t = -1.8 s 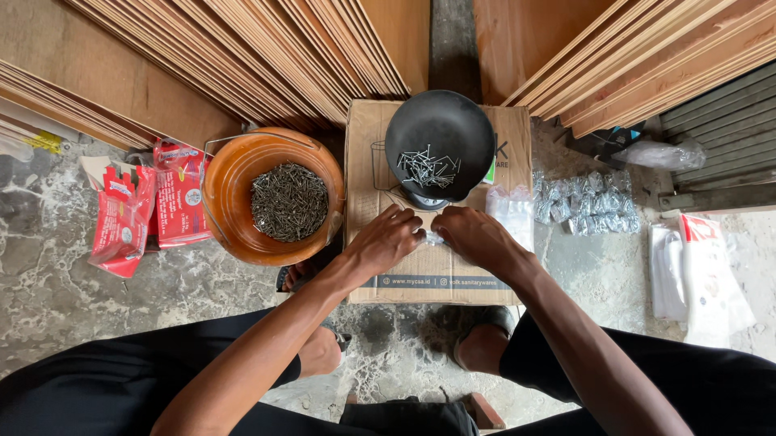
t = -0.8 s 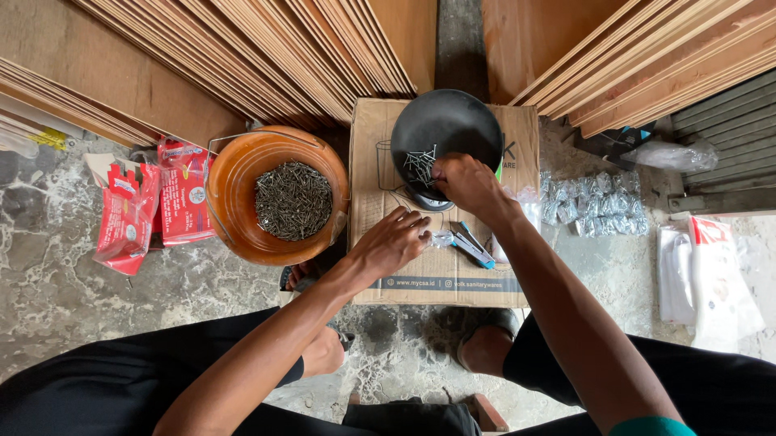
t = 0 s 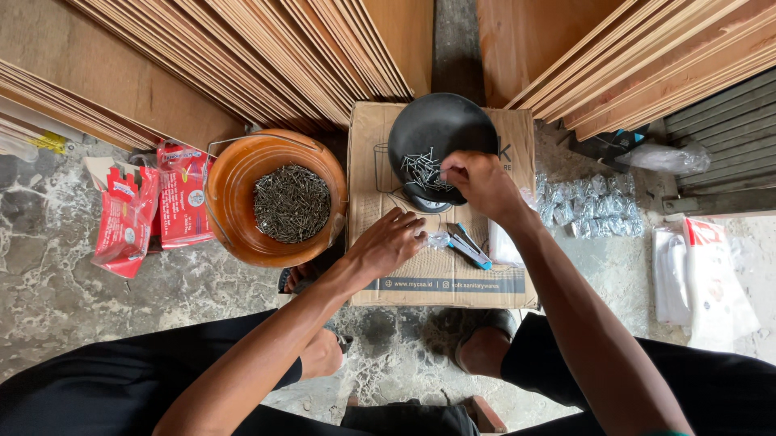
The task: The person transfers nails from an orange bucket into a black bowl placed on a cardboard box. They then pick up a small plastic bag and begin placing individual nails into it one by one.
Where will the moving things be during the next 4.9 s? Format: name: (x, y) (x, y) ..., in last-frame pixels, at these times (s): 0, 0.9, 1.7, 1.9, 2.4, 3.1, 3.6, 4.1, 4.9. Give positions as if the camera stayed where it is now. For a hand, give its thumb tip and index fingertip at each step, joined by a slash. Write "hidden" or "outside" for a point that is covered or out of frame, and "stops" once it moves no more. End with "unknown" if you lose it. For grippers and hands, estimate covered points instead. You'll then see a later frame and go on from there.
blue and silver stapler: (468, 247) (468, 247) (460, 243) (459, 244) hidden hidden (483, 256) stops
right hand: (443, 178)/(439, 172) (435, 237)/(429, 231) (459, 245)/(460, 230) (453, 245)/(454, 224) (468, 233)/(463, 222) (450, 258)/(442, 254) (453, 182)/(455, 174) (441, 181)/(450, 172) (458, 173)/(451, 173)

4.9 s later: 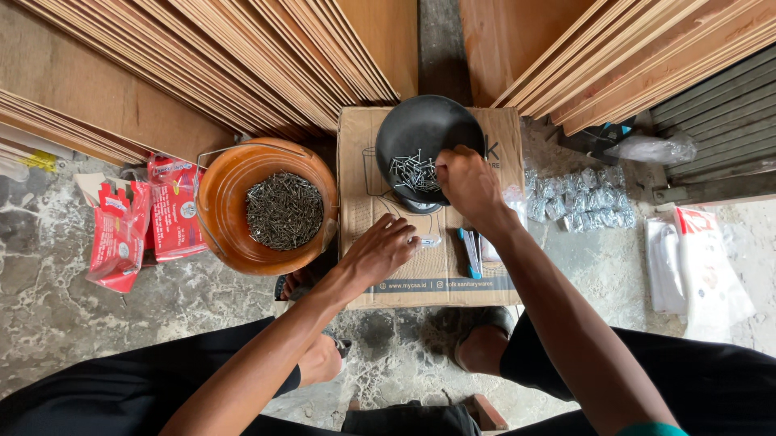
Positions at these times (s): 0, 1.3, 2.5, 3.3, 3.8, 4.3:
right hand: (445, 172)/(439, 172) (426, 241)/(421, 238) (419, 184)/(420, 182) (434, 196)/(424, 194) (430, 239)/(430, 239) (440, 238)/(436, 240)

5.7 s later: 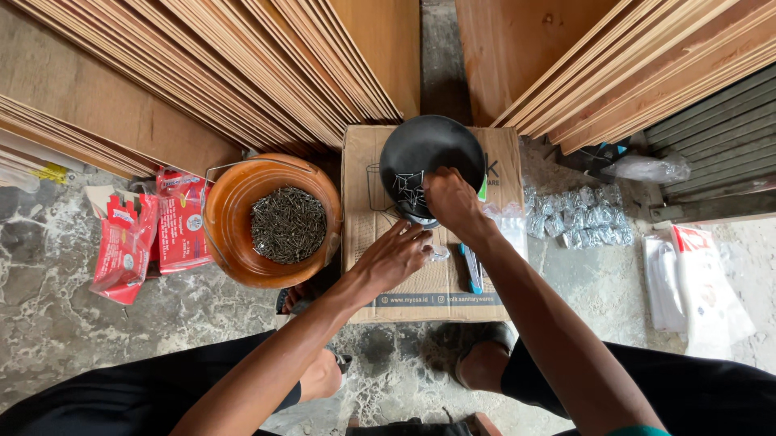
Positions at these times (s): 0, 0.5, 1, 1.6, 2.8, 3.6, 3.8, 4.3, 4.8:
right hand: (427, 192)/(430, 192) (434, 187)/(433, 188) (437, 247)/(435, 247) (435, 251)/(432, 249) (426, 201)/(426, 199) (435, 195)/(430, 193) (435, 190)/(432, 187) (433, 240)/(439, 245) (435, 250)/(428, 252)

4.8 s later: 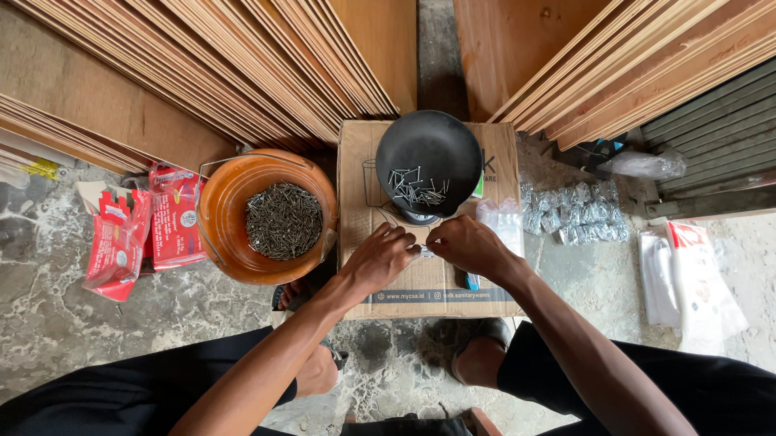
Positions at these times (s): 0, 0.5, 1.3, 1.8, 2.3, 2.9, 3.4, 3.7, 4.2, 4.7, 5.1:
right hand: (430, 246)/(423, 249) (429, 247)/(421, 245) (433, 250)/(427, 251) (444, 268)/(427, 251) (449, 253)/(428, 239) (444, 263)/(427, 255) (449, 257)/(431, 249) (435, 269)/(427, 260) (441, 261)/(430, 251) stops

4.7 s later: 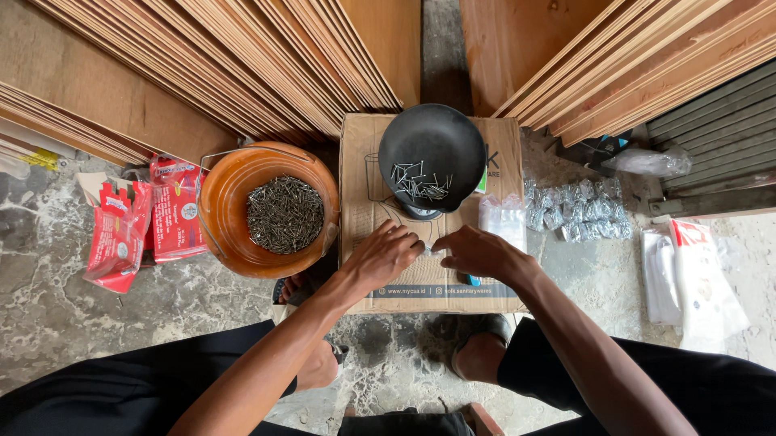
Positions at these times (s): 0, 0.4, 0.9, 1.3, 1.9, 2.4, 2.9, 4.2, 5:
right hand: (445, 263)/(429, 250) (444, 262)/(429, 248) (433, 196)/(431, 190) (434, 193)/(433, 194) (428, 195)/(432, 191) (433, 181)/(436, 181) (428, 208)/(431, 211) (429, 244)/(424, 243) (437, 261)/(438, 259)

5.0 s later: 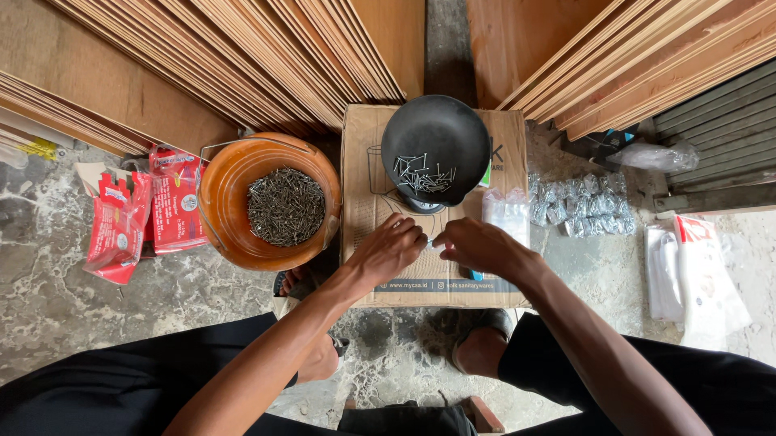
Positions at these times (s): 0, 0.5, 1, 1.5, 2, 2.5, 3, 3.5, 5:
right hand: (440, 255)/(440, 253) (432, 183)/(431, 177) (415, 188)/(427, 186) (437, 182)/(436, 177) (438, 235)/(437, 231) (437, 244)/(433, 240) (440, 232)/(436, 228) (433, 193)/(429, 181) (436, 223)/(437, 220)

